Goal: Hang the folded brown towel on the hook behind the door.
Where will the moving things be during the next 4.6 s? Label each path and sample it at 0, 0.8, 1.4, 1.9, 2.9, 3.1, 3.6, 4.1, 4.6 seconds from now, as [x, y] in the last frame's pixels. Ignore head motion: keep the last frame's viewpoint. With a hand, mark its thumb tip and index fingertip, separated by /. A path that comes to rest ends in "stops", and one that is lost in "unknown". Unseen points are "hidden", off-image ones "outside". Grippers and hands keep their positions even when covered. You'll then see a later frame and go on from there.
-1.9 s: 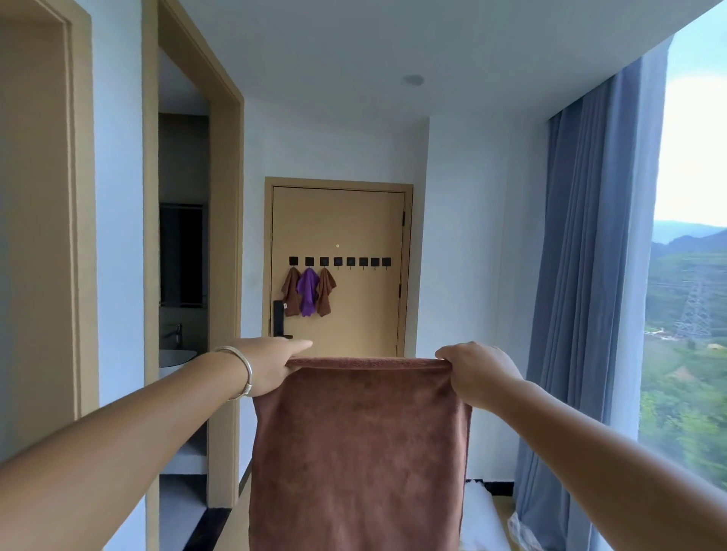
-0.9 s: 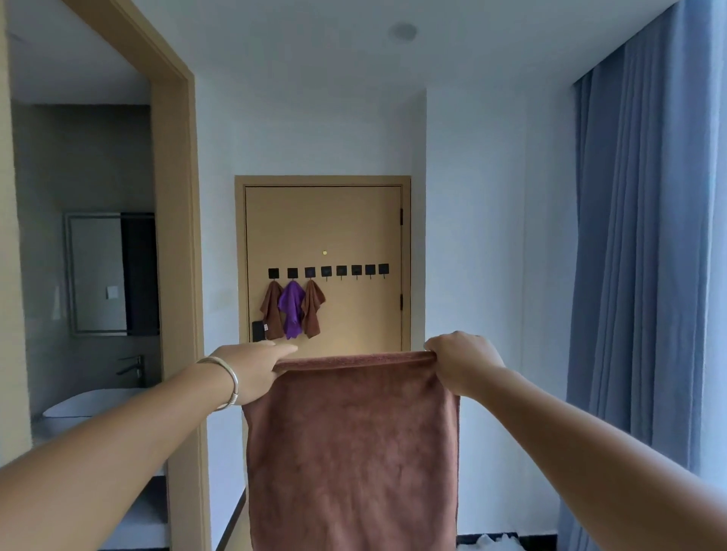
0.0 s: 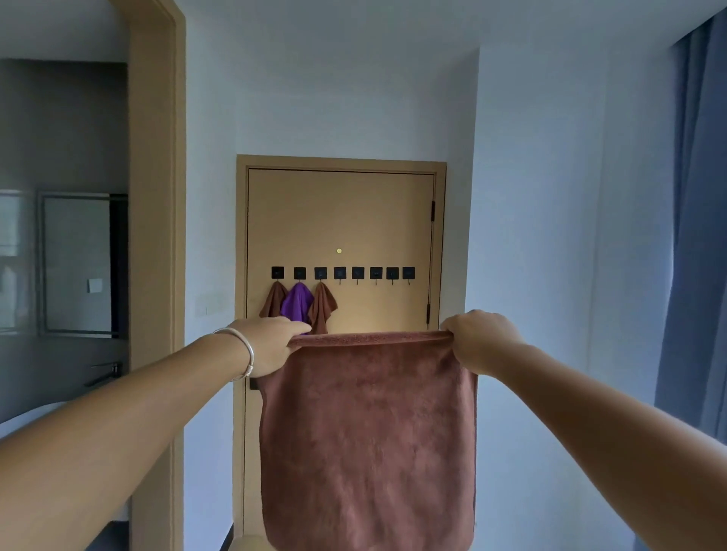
brown towel: [368, 443] [344, 373] [354, 341] [336, 324] [340, 307] [336, 305] [336, 303] [334, 313] [340, 313]
left hand: [300, 336]/[314, 326] [305, 316]/[313, 308] [325, 306]/[329, 299] [314, 292]/[319, 286] [321, 283]/[324, 285] [327, 281]/[323, 284] [324, 282]/[333, 281] [333, 296]/[335, 298] [326, 307]/[328, 305]
right hand: [463, 331]/[451, 344] [399, 318]/[396, 326] [396, 307]/[394, 313] [374, 294]/[371, 299] [359, 285]/[354, 285] [349, 285]/[356, 287] [354, 281]/[347, 278] [345, 300]/[342, 288] [342, 301]/[339, 296]

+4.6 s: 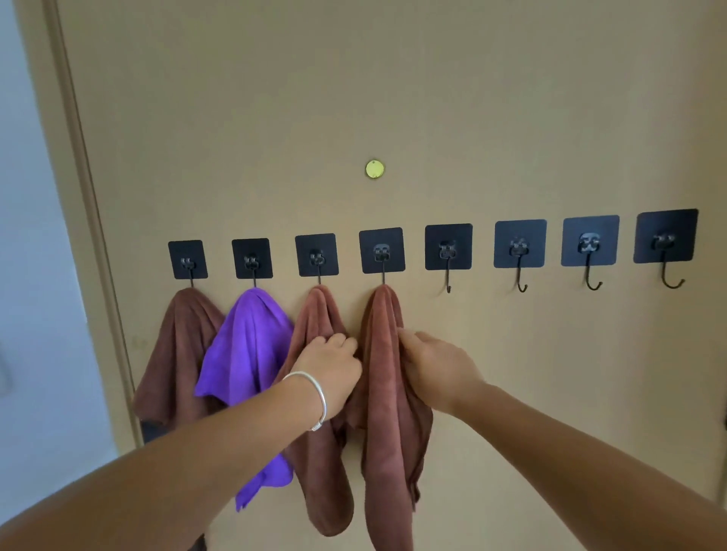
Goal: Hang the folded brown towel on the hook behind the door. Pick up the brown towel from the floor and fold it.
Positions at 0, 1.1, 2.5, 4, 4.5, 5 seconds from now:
brown towel: [390, 415] [372, 400] hidden hidden hidden hidden
left hand: [338, 377]/[348, 363] [600, 309]/[610, 233] unknown
right hand: [396, 355]/[384, 333] outside unknown

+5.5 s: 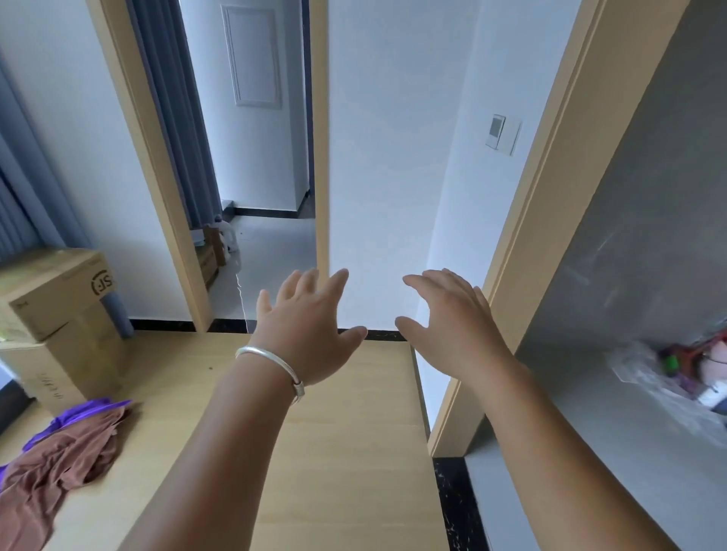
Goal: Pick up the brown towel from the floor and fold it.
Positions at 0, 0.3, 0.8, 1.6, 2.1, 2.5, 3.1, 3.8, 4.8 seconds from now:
left hand: [365, 320]/[346, 261] [336, 263]/[323, 221] [342, 232]/[331, 203] [360, 186]/[351, 168] [310, 165]/[299, 151] [256, 173]/[239, 161] [174, 185]/[148, 177] [63, 253]/[24, 259] [4, 446]/outside
right hand: [400, 312]/[405, 273] [363, 259]/[371, 232] [361, 230]/[365, 212] [378, 188]/[378, 173] [327, 162]/[323, 149] [269, 169]/[261, 158] [183, 176]/[169, 170] [81, 241]/[57, 241] [26, 414]/[2, 428]

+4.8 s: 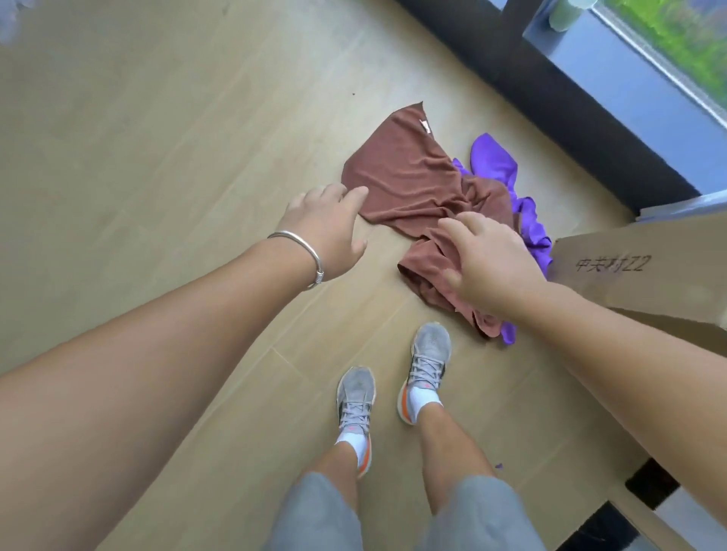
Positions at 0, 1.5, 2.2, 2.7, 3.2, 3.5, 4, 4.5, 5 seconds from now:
brown towel: [423, 182] [404, 196] outside [65, 377] [260, 412] [285, 402] [310, 357] [308, 360] [286, 324]
left hand: [363, 233]/[362, 184] [315, 174]/[312, 184] outside [28, 471]/[42, 455] [234, 510]/[245, 498] [244, 447]/[249, 448] [226, 342]/[229, 339] [294, 377]/[278, 355] [261, 341]/[246, 322]
right hand: [445, 267]/[444, 221] [402, 136]/[398, 139] outside [207, 321]/[203, 320] [359, 421]/[349, 420] [351, 375]/[349, 376] [319, 287]/[308, 273] [333, 364]/[321, 335] [306, 324]/[289, 298]

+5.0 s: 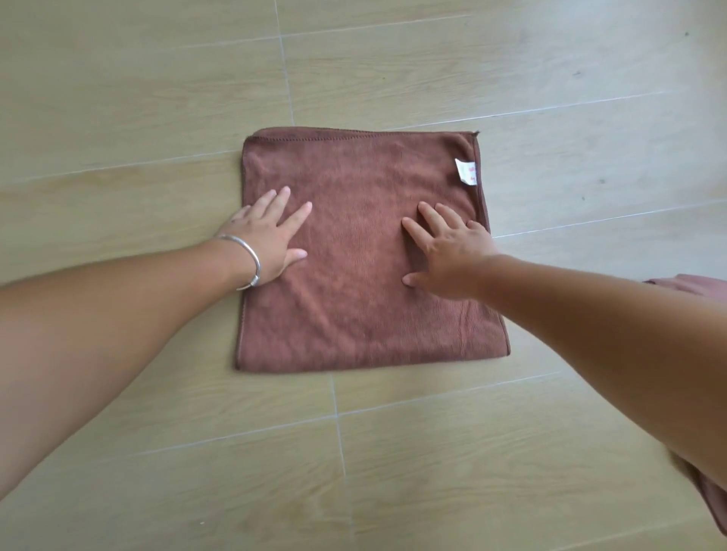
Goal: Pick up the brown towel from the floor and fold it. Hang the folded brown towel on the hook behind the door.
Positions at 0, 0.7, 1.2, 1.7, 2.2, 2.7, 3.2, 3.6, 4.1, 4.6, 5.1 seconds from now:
brown towel: [366, 252] [366, 251] [364, 240] [343, 257] hidden hidden hidden hidden hidden hidden hidden
left hand: [304, 247]/[305, 199] [277, 360]/[293, 327] [277, 324]/[304, 313] [111, 271]/[162, 232] unknown
right hand: [400, 275]/[406, 213] [451, 345]/[428, 307] [455, 321]/[437, 305] [592, 198]/[550, 211] unknown

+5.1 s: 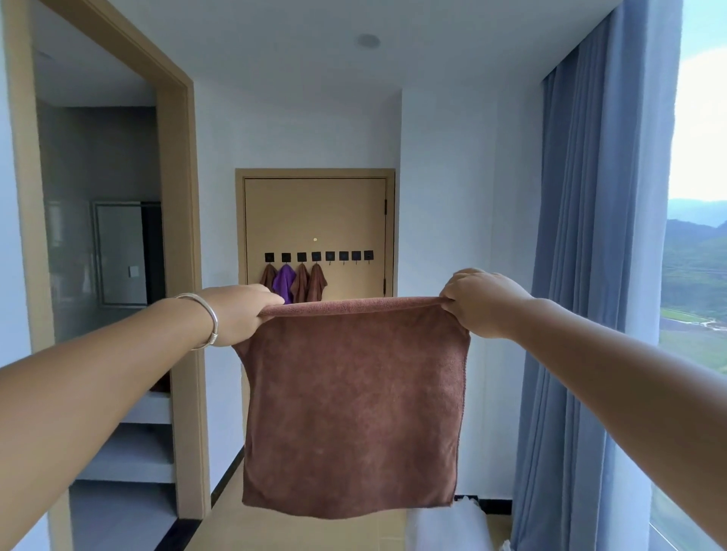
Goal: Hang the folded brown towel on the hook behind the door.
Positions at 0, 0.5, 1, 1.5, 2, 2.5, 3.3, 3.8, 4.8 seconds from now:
brown towel: [354, 406] [321, 373] [293, 328] [309, 328] [325, 301] [315, 307] [309, 295] [321, 289] [325, 285]
left hand: [267, 309]/[265, 326] [261, 298]/[265, 311] [251, 284]/[249, 293] [272, 284]/[273, 290] [293, 276]/[294, 281] [290, 274]/[290, 279] [288, 272]/[295, 271] [302, 267]/[310, 266] [316, 261]/[313, 265]
right hand: [443, 295]/[444, 304] [386, 288]/[389, 296] [345, 279]/[351, 284] [350, 278]/[354, 284] [358, 270]/[363, 275] [345, 271]/[349, 276] [337, 267]/[338, 271] [346, 265]/[344, 269] [336, 262]/[337, 262]

